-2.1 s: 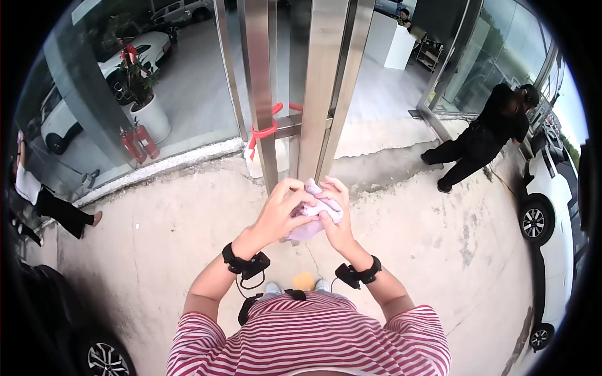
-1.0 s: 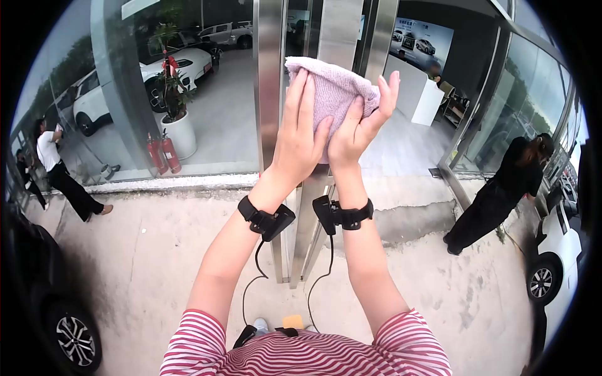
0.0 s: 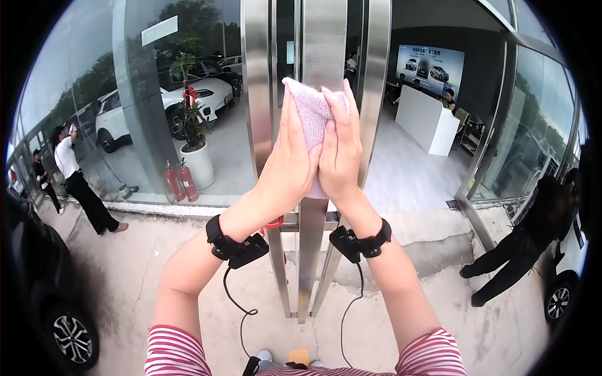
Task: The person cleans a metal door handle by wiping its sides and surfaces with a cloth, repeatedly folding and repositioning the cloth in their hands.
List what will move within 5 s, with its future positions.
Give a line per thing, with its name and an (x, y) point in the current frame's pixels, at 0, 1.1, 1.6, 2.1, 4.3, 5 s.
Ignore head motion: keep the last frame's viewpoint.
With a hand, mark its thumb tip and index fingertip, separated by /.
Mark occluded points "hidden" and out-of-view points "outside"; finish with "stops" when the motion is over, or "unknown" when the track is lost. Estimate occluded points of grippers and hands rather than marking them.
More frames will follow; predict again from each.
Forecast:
light purple cloth: (315, 115) hidden hidden hidden (365, 142) (390, 44)

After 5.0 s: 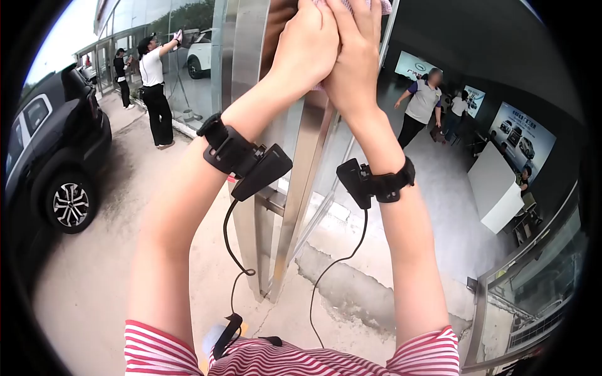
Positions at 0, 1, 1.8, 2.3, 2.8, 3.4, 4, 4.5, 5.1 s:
light purple cloth: (353, 6) hidden (287, 220) (280, 254) (282, 252) (276, 312) (228, 280) (238, 220) (251, 245)
left hand: (326, 1)/(327, 6) (304, 132)/(302, 124) (298, 252)/(288, 226) (295, 272)/(281, 254) (290, 265)/(284, 260) (264, 294)/(276, 280) (221, 261)/(230, 264) (226, 214)/(231, 210) (254, 251)/(242, 236)
right hand: (331, 19)/outside (297, 151)/(310, 126) (284, 231)/(311, 215) (281, 261)/(298, 242) (284, 262)/(294, 242) (276, 312)/(288, 304) (239, 289)/(254, 278) (248, 226)/(259, 225) (252, 243)/(255, 245)

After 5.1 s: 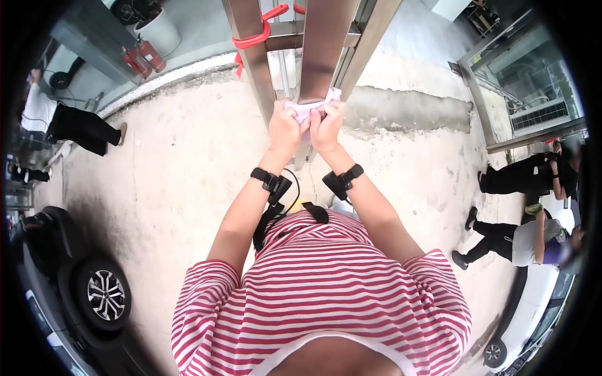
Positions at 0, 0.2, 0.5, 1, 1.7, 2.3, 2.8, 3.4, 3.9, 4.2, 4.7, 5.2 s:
light purple cloth: (310, 110) (314, 73) (312, 62) (311, 119) (310, 117) (304, 140) (309, 126) (315, 102) (306, 136) (313, 114) (304, 139) (309, 121)
left hand: (313, 115)/(292, 109) (321, 81)/(290, 74) (322, 74)/(289, 63) (302, 119)/(289, 115) (304, 113)/(287, 114) (303, 134)/(288, 134) (306, 122)/(287, 123) (313, 98)/(289, 101) (303, 130)/(287, 130) (308, 110)/(288, 111) (303, 134)/(287, 134) (305, 116)/(283, 115)
right hand: (311, 107)/(320, 105) (318, 67)/(332, 64) (318, 59)/(328, 54) (319, 117)/(336, 116) (313, 110)/(329, 103) (308, 132)/(320, 126) (309, 118)/(328, 109) (314, 94)/(337, 88) (309, 128)/(323, 121) (312, 107)/(330, 103) (310, 133)/(319, 128) (312, 115)/(324, 110)

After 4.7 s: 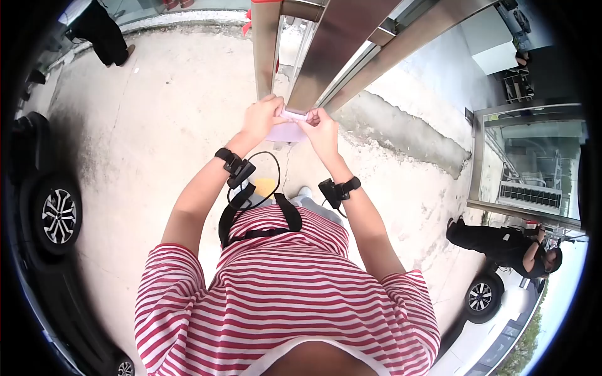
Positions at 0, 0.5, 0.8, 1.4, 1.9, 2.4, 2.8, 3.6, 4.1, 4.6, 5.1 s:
light purple cloth: (290, 125) (301, 109) (287, 135) (320, 77) (283, 129) (272, 133) (286, 116) (312, 87) (291, 126) (306, 105) (299, 224)
left hand: (291, 119)/(274, 113) (298, 102)/(275, 92) (285, 128)/(271, 122) (322, 65)/(285, 60) (281, 123)/(270, 118) (260, 130)/(264, 115) (265, 104)/(268, 93) (289, 86)/(294, 63) (279, 129)/(278, 118) (303, 111)/(294, 85) (300, 216)/(296, 170)
right hand: (298, 121)/(309, 119) (307, 103)/(322, 103) (290, 128)/(301, 125) (324, 59)/(355, 70) (289, 127)/(305, 131) (294, 139)/(299, 138) (314, 124)/(323, 120) (302, 93)/(344, 85) (283, 129)/(302, 120) (308, 112)/(331, 100) (302, 228)/(318, 208)

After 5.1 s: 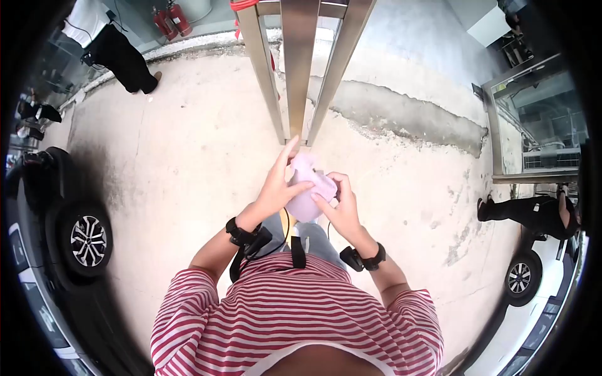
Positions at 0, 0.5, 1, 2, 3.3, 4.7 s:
light purple cloth: (309, 190) (257, 116) (241, 37) (238, 27) (250, 29) (273, 85)
left hand: (310, 181)/(299, 139) (245, 117)/(244, 103) (235, 34)/(233, 18) (238, 33)/(235, 21) (237, 29)/(254, 26) (261, 78)/(268, 81)
right hand: (313, 194)/(326, 172) (281, 136)/(287, 117) (234, 54)/(271, 40) (228, 22)/(261, 14) (233, 26)/(256, 14) (278, 92)/(292, 84)

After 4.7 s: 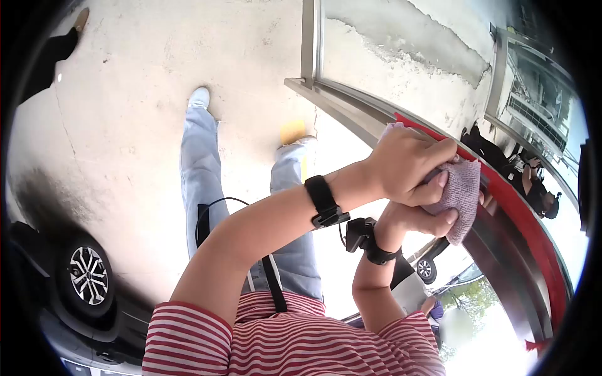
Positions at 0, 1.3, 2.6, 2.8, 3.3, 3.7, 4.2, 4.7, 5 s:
light purple cloth: (450, 188) (372, 124) (313, 88) (302, 83) (294, 81) (320, 92) (398, 141) (362, 115) (366, 131)
left hand: (441, 176)/(436, 159) (358, 115)/(357, 111) (306, 87)/(305, 85) (296, 81)/(297, 79) (295, 79)/(295, 78) (319, 84)/(317, 87) (419, 148)/(414, 128) (358, 100)/(357, 106) (360, 102)/(359, 105)
right hand: (455, 217)/(467, 177) (379, 134)/(398, 122) (317, 91)/(317, 85) (300, 84)/(307, 81) (291, 82)/(300, 79) (315, 93)/(329, 89) (374, 130)/(400, 119) (361, 116)/(379, 103) (370, 139)/(393, 119)

